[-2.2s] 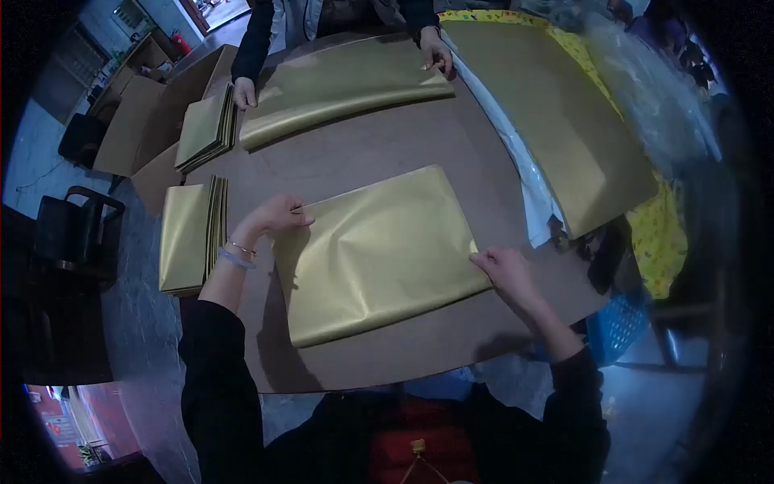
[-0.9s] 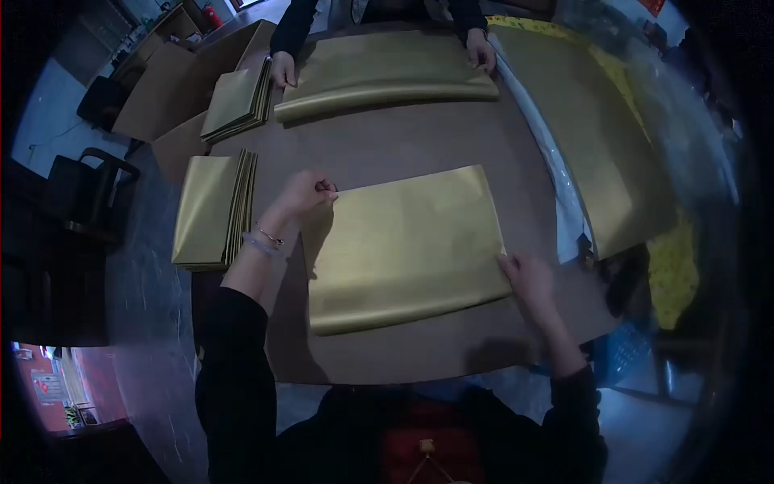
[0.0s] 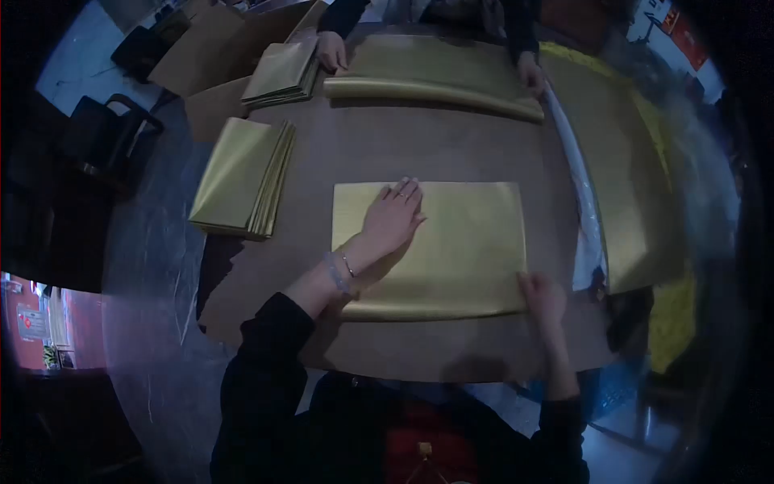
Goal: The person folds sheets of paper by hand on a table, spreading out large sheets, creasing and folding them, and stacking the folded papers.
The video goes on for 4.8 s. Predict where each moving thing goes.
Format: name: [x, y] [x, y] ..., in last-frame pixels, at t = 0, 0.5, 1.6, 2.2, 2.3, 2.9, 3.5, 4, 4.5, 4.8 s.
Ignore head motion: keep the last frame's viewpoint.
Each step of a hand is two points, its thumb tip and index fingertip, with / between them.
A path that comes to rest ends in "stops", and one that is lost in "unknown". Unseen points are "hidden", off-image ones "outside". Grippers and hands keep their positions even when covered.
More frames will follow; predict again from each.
left hand: [423, 218]/[417, 190] [423, 213]/[428, 188] [523, 239]/[520, 199] [526, 236]/[518, 197] [527, 236]/[519, 196] [525, 237]/[517, 196] [525, 236]/[517, 196] [511, 221]/[513, 191] [503, 220]/[498, 192] [450, 224]/[442, 193]
right hand: [521, 274]/[530, 285] [519, 275]/[528, 285] [519, 276]/[526, 283] [519, 276]/[525, 286] [520, 274]/[529, 287] [531, 300]/[529, 291] [530, 302]/[524, 300] [515, 212]/[519, 193] [511, 220]/[517, 198] [516, 219]/[517, 197]

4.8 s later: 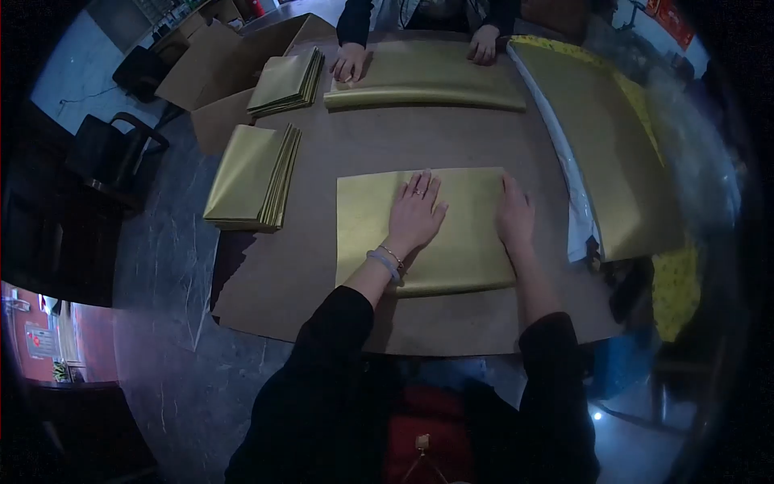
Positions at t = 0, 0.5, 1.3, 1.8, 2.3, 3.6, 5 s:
left hand: [445, 204]/[434, 178] [375, 206]/[353, 181] [374, 205]/[353, 180] [390, 213]/[388, 185] [442, 252]/[427, 221] [363, 248]/[347, 223] [448, 273]/[430, 239]
right hand: [506, 197]/[506, 177] [505, 196]/[506, 177] [400, 233]/[401, 206] [483, 229]/[493, 205] [484, 229]/[493, 205] [385, 268]/[389, 241] [507, 251]/[518, 226]

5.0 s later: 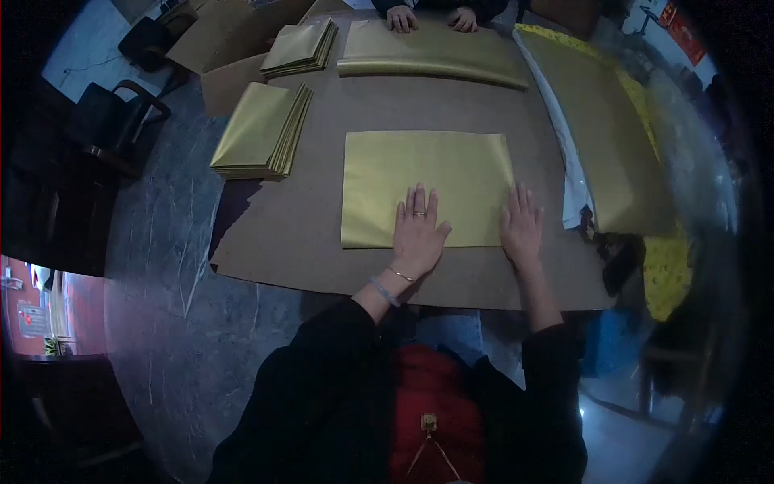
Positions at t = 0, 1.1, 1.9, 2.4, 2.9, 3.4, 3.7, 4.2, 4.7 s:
gold paper sheet: [427, 189] [434, 186] [432, 186] [431, 186] [431, 191] [435, 183] [429, 198] [436, 221] [432, 222]
left hand: [449, 224]/[433, 191] [364, 226]/[346, 200] [495, 281]/[498, 252] [494, 282]/[502, 249] [505, 264]/[512, 241] [507, 267]/[518, 248] [442, 311]/[461, 294] [362, 225]/[354, 189] [380, 233]/[352, 185]
right hand: [505, 211]/[516, 189] [390, 214]/[391, 181] [497, 203]/[485, 193] [486, 132]/[477, 124] [496, 147]/[505, 137] [511, 143]/[514, 152] [532, 210]/[531, 213] [522, 268]/[521, 258] [522, 270]/[522, 261]

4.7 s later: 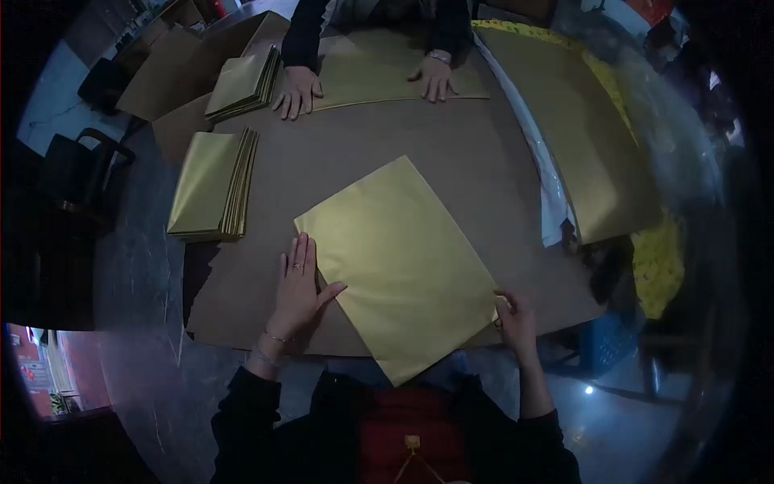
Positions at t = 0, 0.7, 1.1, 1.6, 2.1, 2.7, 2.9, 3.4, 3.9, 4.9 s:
gold paper sheet: [398, 266] [389, 268] [393, 269] [379, 252] [360, 228] stops
left hand: [344, 287]/[308, 239] [346, 298]/[318, 245] [352, 307]/[325, 253] [346, 297]/[317, 248] [332, 301]/[322, 270] [324, 292]/[317, 267] [336, 299]/[323, 274] [330, 297]/[315, 269] [340, 293]/[309, 260] [341, 291]/[304, 240]
right hand: [502, 300]/[501, 289] [504, 304]/[484, 288] [483, 297]/[452, 274] [465, 246]/[462, 237] [396, 189]/[416, 191] [407, 188]/[427, 189] [401, 190]/[419, 191] [407, 190]/[426, 189] stops

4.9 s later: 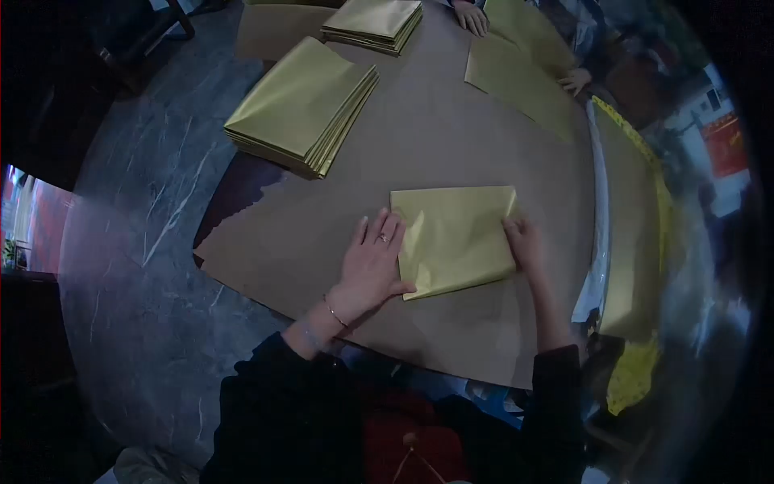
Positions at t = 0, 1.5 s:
gold paper sheet: [455, 238] [471, 241]
left hand: [412, 290]/[400, 221] [408, 293]/[399, 201]
right hand: [503, 219]/[513, 230] [431, 221]/[443, 191]

